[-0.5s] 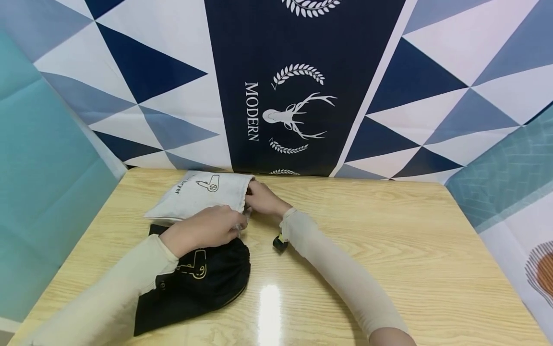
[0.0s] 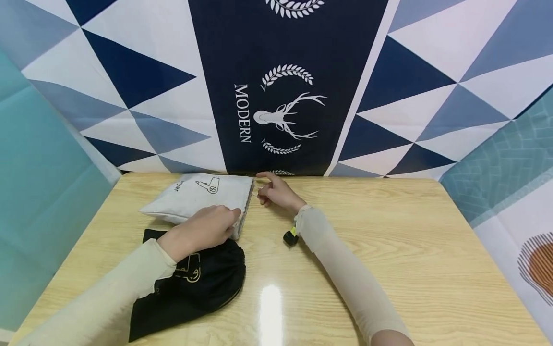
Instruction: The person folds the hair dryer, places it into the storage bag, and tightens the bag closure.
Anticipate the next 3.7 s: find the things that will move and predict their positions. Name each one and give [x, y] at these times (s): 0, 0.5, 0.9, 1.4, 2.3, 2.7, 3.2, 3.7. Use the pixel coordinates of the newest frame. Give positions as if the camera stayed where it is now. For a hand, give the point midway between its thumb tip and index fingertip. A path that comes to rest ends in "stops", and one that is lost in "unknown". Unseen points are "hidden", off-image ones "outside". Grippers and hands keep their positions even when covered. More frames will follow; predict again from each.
light gray drawstring bag: [200, 199] [202, 198] [199, 200] [191, 202] [194, 208] [193, 207] [193, 208] hidden
left hand: [242, 225] [243, 226] [240, 234] [234, 256] [262, 320] outside [254, 296] unknown
right hand: [265, 182] [261, 192] [261, 173] [246, 154] [218, 133] [213, 143] [232, 152] unknown

